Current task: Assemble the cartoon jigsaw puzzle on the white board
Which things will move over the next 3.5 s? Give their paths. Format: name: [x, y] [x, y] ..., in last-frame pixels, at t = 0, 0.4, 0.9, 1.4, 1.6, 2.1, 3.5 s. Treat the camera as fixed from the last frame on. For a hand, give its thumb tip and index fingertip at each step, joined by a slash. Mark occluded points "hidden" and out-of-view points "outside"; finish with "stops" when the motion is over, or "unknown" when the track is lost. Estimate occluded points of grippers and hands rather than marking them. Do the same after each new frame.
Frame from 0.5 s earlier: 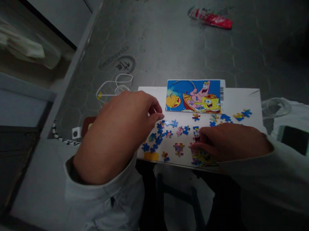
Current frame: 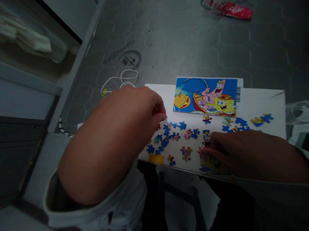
left hand: [160, 113]/[155, 118] [158, 117]/[157, 120] [155, 115]/[149, 115] [149, 114]/[147, 113] [146, 113]/[147, 111] [142, 112]/[151, 110] [155, 112]/[155, 113]

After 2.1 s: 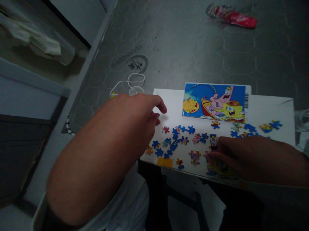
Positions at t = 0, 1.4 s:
left hand: [155, 117]/[161, 114] [167, 117]/[165, 117]

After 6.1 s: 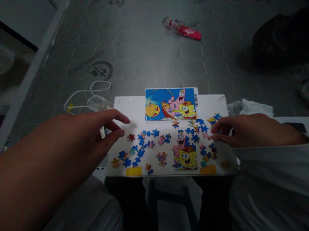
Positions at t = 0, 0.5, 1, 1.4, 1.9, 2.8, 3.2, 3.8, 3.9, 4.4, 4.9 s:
pink puzzle piece: [206, 135] [205, 138] [203, 137] [181, 146] [166, 155] [162, 152] [178, 145] [178, 141] [179, 141] [176, 145] [172, 151]
left hand: [120, 130]/[122, 128] [121, 128]/[123, 123] [138, 141]/[135, 144] [157, 152]/[149, 150] [160, 149]/[150, 140] [157, 146]/[150, 138] [157, 153]/[150, 148] [168, 137]/[169, 141] [164, 138]/[169, 142] [164, 141]/[163, 145] [168, 145]/[163, 147]
right hand: [210, 135]/[214, 134] [210, 138]/[211, 139] [208, 138]/[213, 139] [190, 149]/[185, 148] [177, 154]/[169, 160] [172, 151]/[167, 154] [186, 143]/[179, 147] [181, 140]/[180, 141] [181, 140]/[179, 141] [182, 147]/[181, 147] [183, 151]/[187, 150]

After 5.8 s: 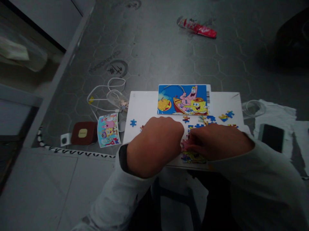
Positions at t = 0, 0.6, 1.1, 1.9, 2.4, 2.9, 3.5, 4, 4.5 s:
pink puzzle piece: [182, 144] hidden hidden hidden [185, 143] [185, 143] [185, 143] [185, 138] [182, 142]
left hand: [177, 139]/[171, 139] [181, 137]/[178, 146] [180, 136]/[178, 145] [185, 141]/[183, 150] [176, 131]/[175, 140] [176, 130]/[176, 135] [175, 131]/[174, 139] [171, 133]/[178, 138] [169, 133]/[172, 139]

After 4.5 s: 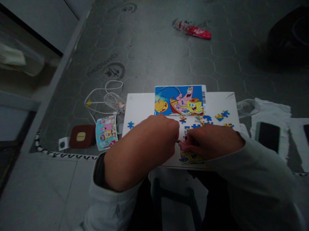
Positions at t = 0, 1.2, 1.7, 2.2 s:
left hand: [165, 135]/[168, 140] [172, 132]/[172, 140] [172, 131]/[168, 138] [173, 142]/[167, 145]

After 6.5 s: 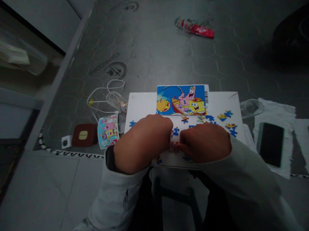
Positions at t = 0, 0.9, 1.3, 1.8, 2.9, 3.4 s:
left hand: [168, 139]/[162, 143] [165, 137]/[158, 141] [162, 140]/[156, 138] [164, 139]/[157, 141] [162, 141]/[157, 138] [164, 137]/[158, 136]

